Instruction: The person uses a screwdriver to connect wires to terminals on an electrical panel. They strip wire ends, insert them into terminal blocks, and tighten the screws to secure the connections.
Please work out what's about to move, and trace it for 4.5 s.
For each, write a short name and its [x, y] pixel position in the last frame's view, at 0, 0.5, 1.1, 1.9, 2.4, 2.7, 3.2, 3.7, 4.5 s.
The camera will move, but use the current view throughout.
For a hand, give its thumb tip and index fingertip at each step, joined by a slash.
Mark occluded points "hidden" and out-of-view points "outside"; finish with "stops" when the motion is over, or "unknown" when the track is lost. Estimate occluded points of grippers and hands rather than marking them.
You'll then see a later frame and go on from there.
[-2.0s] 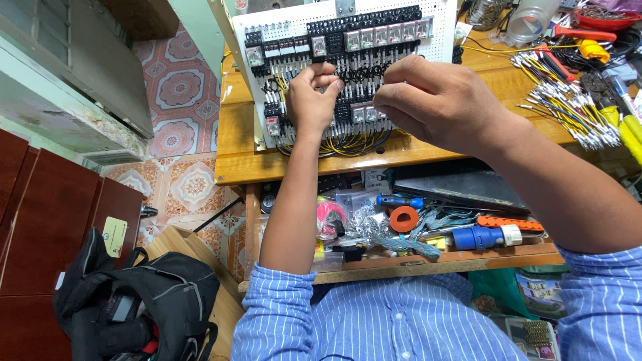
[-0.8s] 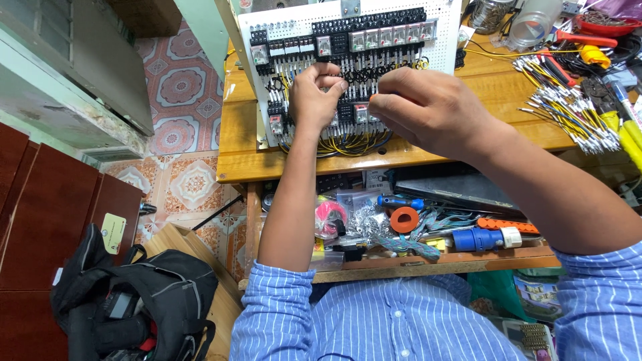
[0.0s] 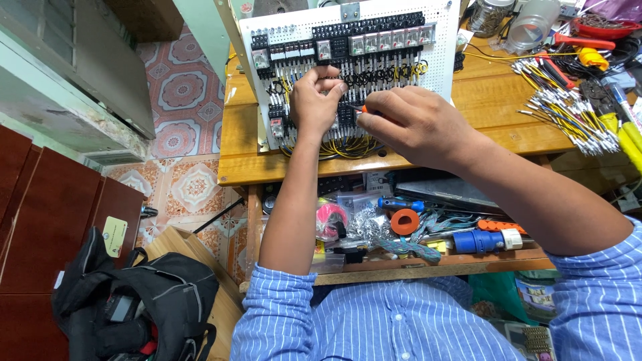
orange and blue screwdriver: [363, 109] [365, 132] [364, 122] [363, 107] [376, 109] [371, 113] [365, 116] [365, 114] [361, 119]
right hand: [372, 119]/[366, 118] [355, 141]/[347, 137] [349, 136]/[346, 131] [369, 126]/[365, 119] [385, 121]/[383, 118] [375, 128]/[375, 123] [368, 133]/[362, 132] [367, 130]/[361, 128] [364, 134]/[352, 129]

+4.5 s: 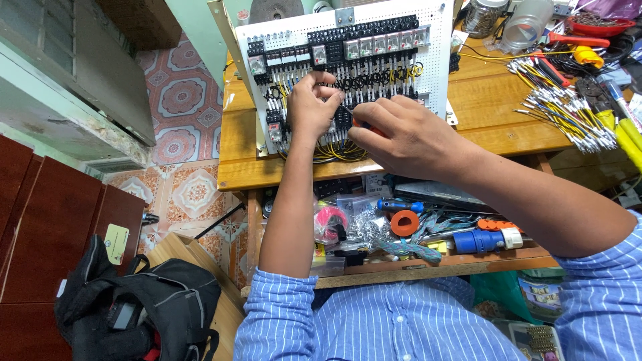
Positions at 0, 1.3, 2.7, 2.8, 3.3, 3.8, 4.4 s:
orange and blue screwdriver: [358, 122] [354, 117] [385, 114] [406, 118] [474, 100] [484, 95] [486, 95]
right hand: [361, 137]/[350, 132] [361, 133]/[356, 125] [395, 105]/[402, 100] [426, 102]/[428, 105] [507, 85]/[495, 95] [513, 86]/[500, 95] [512, 88]/[500, 96]

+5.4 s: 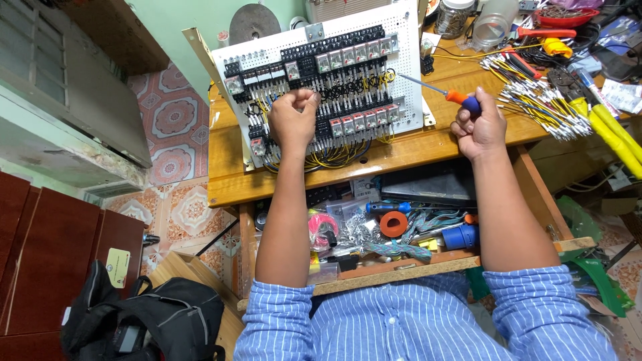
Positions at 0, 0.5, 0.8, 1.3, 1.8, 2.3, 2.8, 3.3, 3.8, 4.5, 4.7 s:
orange and blue screwdriver: [454, 96] [452, 96] [451, 96] [450, 97] [450, 98] [455, 96] [460, 95] [471, 82] [535, 32] [514, 53] [512, 52]
right hand: [479, 87]/[469, 96] [476, 87]/[466, 95] [475, 88]/[465, 96] [474, 88]/[463, 96] [473, 88]/[464, 97] [477, 90]/[468, 95] [484, 93]/[472, 93] [466, 99]/[462, 85] [516, 45]/[518, 48] [511, 69]/[522, 54] [509, 67]/[521, 62]

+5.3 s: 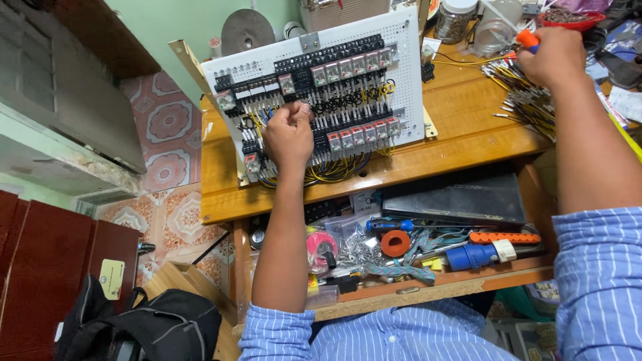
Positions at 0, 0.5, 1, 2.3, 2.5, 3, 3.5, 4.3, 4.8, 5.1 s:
orange and blue screwdriver: [526, 38] [417, 148] [382, 179] [370, 183] [377, 177] [378, 172] [374, 183] [376, 180] [377, 173] [372, 180]
short black wire with white ends: hidden [376, 163] [365, 190] [357, 173] [358, 184] [360, 181] [358, 188] [358, 188] [355, 177] [352, 183]
left hand: [303, 106]/[303, 108] [327, 115]/[323, 112] [366, 207]/[368, 196] [351, 177]/[351, 167] [354, 180]/[352, 171] [359, 186]/[356, 188] [355, 185]/[360, 189] [354, 184]/[357, 177] [350, 177]/[350, 170] [346, 173]/[346, 168]
right hand: [521, 52]/[531, 51] [390, 167]/[389, 163] [369, 195]/[368, 191] [365, 190]/[364, 188] [363, 186]/[368, 187] [363, 180]/[368, 181] [367, 182]/[364, 178] [362, 184]/[359, 181] [363, 179]/[361, 166] [361, 184]/[359, 177]

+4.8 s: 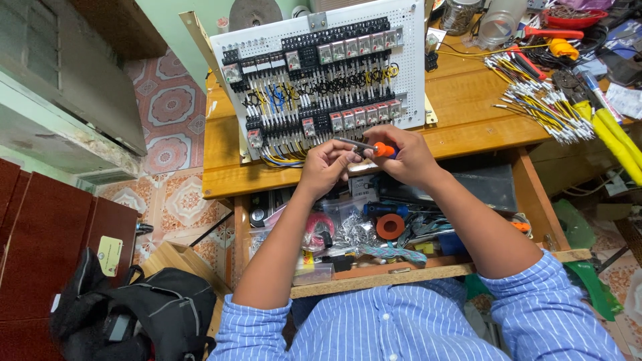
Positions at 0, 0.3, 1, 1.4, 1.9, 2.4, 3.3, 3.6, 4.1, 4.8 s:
orange and blue screwdriver: [381, 149] [376, 156] [383, 152] [401, 138] [409, 127] [404, 131] [355, 101] [323, 75] [324, 77] [310, 77]
short black wire with white ends: [359, 152] [356, 159] [361, 154] [334, 116] [301, 90] hidden hidden hidden hidden hidden
left hand: [355, 153]/[355, 147] [351, 150]/[351, 145] [353, 154]/[353, 150] [331, 114]/[333, 115] [301, 91]/[301, 91] [313, 93]/[314, 94] [304, 90]/[317, 97] [307, 86]/[313, 95] stops
right hand: [368, 154]/[367, 142] [365, 161]/[363, 153] [368, 153]/[368, 149] [381, 137]/[383, 138] [387, 131]/[390, 133] [387, 132]/[390, 133] [362, 101]/[376, 88] [327, 79]/[332, 79] [317, 75]/[315, 72] [311, 75]/[308, 80]

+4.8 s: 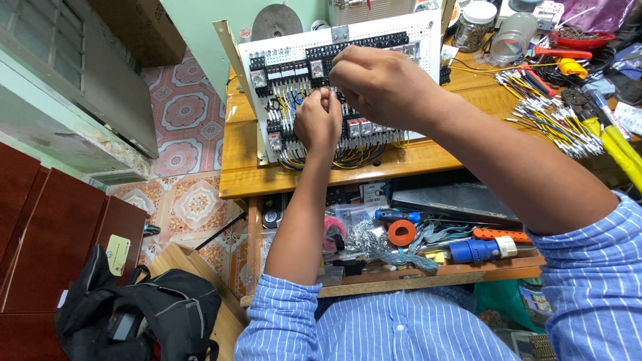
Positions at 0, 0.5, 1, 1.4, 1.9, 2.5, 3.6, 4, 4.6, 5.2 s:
orange and blue screwdriver: [343, 81] [333, 81] [336, 77] [329, 66] [329, 65] hidden hidden hidden hidden hidden
right hand: [344, 79]/[341, 83] [328, 96]/[316, 87] [331, 95]/[326, 84] [329, 95]/[319, 80] [324, 95]/[319, 76] [332, 84]/[319, 76] [336, 82]/[334, 68] [338, 79]/[338, 69] [327, 80]/[334, 70] [331, 88]/[327, 73]

